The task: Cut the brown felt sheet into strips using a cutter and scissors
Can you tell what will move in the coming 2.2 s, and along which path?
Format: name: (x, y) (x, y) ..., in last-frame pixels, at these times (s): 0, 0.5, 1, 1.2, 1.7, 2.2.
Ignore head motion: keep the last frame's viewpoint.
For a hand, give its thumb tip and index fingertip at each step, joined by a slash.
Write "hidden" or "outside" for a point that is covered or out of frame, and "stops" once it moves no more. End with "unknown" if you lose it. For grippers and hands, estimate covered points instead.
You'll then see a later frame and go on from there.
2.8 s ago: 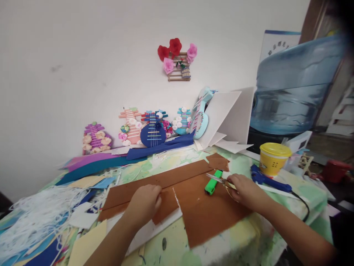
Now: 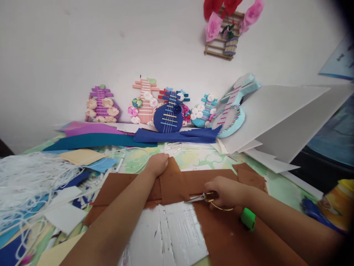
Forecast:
gold-handled scissors: (205, 197) (202, 196) (196, 198) (197, 198) (205, 193) (197, 197)
small brown felt rectangle: (173, 183) hidden hidden hidden (175, 178) (174, 174)
right hand: (214, 206)/(211, 200) (210, 212)/(207, 201) (201, 217)/(200, 199) (203, 215)/(203, 199) (210, 209)/(208, 195) (203, 214)/(199, 197)

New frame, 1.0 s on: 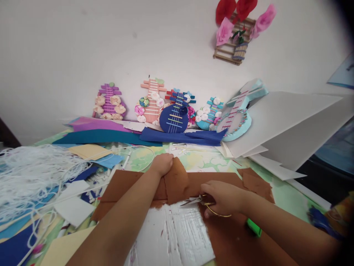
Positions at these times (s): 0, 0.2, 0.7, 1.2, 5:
gold-handled scissors: (202, 199) (203, 200) (211, 196) (203, 199) (191, 207)
right hand: (208, 219)/(206, 201) (209, 217)/(209, 201) (216, 212)/(214, 198) (209, 216)/(204, 199) (196, 218)/(197, 210)

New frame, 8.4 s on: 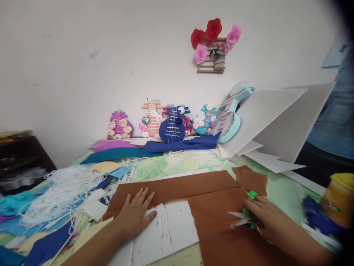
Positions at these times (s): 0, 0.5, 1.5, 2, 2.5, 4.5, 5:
gold-handled scissors: (246, 218) (268, 220) (250, 213) (245, 211) hidden (202, 254) (189, 192)
green utility cutter: (250, 202) (274, 215) (255, 212) stops
large brown felt sheet: (210, 205) (212, 206) (205, 197) (200, 190) (197, 190) (192, 212) (186, 213)
white foam cutting board: (166, 231) (166, 231) (166, 231) (166, 231) (151, 227) (138, 234) (138, 234)
left hand: (155, 210)/(153, 192) (152, 204)/(152, 192) (152, 168)/(145, 174) (172, 186)/(168, 187) (188, 245)/(197, 227) unknown
right hand: (264, 222)/(249, 219) (281, 222)/(264, 212) (258, 211)/(247, 209) (255, 205)/(248, 208) unknown

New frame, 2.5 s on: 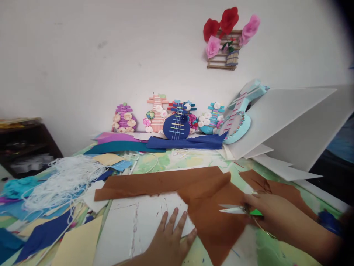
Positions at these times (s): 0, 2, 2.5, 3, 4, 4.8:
gold-handled scissors: hidden (203, 262) (191, 192) (198, 216) (174, 217) (210, 192)
large brown felt sheet: (199, 191) (194, 214) (188, 213) stops
pale yellow rectangular template: (79, 244) hidden hidden (166, 239) (168, 216) (172, 225)
white foam cutting board: (149, 225) (132, 233) stops

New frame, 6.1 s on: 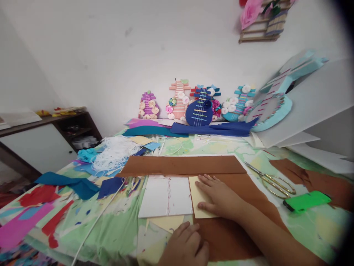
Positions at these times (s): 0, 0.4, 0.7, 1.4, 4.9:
pale yellow rectangular template: (200, 198) (200, 193) (201, 190) stops
left hand: (199, 239)/(205, 249) (200, 241)/(206, 248) (200, 240)/(206, 246) (205, 246)/(208, 245) (220, 224)/(213, 196)

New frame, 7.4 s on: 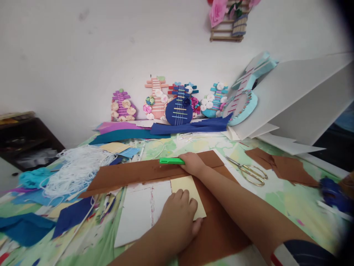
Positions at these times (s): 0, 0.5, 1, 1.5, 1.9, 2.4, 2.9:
green utility cutter: (173, 161) (172, 160) (208, 131) (182, 151) (183, 157) (190, 158) (188, 157)
left hand: (200, 218)/(193, 212) (198, 213)/(192, 208) (199, 215)/(193, 207) (201, 213)/(193, 202) (199, 207)/(191, 187) (200, 205)/(192, 189) (187, 199)/(192, 189)
right hand: (181, 164)/(180, 161) (180, 163)/(180, 161) (199, 136)/(192, 140) (171, 156)/(168, 156) (168, 173)/(167, 168) (172, 173)/(171, 170) (170, 174)/(171, 170)

